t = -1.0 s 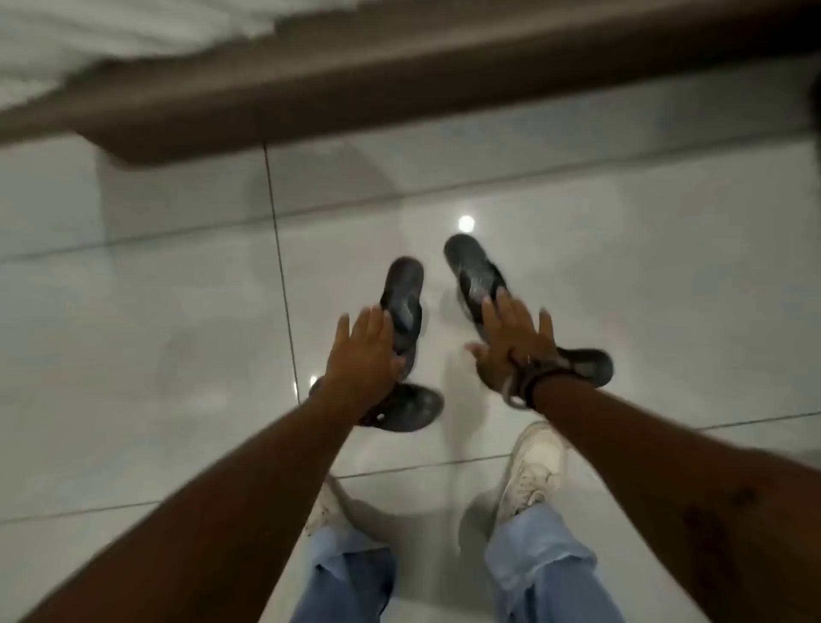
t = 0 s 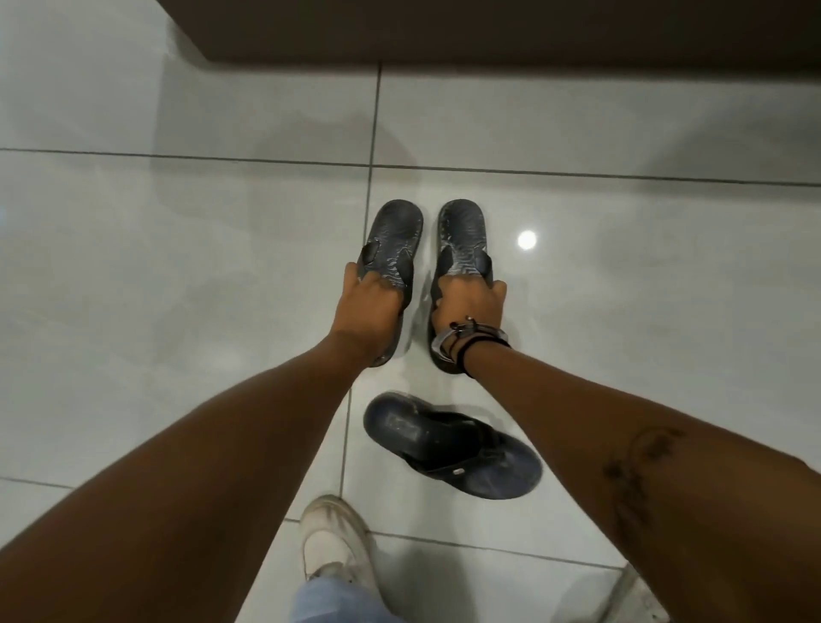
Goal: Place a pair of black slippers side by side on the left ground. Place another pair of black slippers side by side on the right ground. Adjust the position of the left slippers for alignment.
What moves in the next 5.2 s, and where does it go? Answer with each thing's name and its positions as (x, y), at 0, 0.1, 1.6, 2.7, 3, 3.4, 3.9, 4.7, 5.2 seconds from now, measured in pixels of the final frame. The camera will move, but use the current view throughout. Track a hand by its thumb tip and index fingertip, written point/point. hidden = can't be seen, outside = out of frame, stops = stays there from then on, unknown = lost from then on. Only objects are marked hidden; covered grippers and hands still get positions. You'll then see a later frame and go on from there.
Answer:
patterned black flip-flop: (389, 279) (360, 283) (379, 311) (340, 306) (335, 309) (339, 296) (342, 293) (339, 247) (346, 246)
patterned black flip-flop: (462, 281) (430, 285) (436, 312) (406, 308) (403, 312) (413, 316) (403, 296) (398, 256) (400, 251)
black flip-flop with silver stud: (453, 446) (453, 446) (572, 427) (598, 330) (598, 330) (598, 330) (598, 330) (598, 330) (600, 341)
black flip-flop with silver stud: hidden hidden (703, 380) (685, 343) (685, 343) (685, 343) (685, 343) (685, 343) (706, 349)
left hand: (385, 311)/(392, 309) (362, 311)/(367, 310) (629, 437)/(622, 449) (378, 289)/(355, 299) (378, 287)/(368, 301) (381, 319)/(379, 311) (367, 295)/(365, 292) (365, 251)/(359, 241) (497, 255)/(482, 228)
right hand: (446, 295)/(440, 292) (420, 295)/(413, 299) (691, 422)/(675, 406) (467, 363)/(491, 298) (476, 377)/(487, 302) (478, 379)/(486, 301) (478, 376)/(488, 301) (477, 377)/(488, 302) (610, 324)/(634, 306)

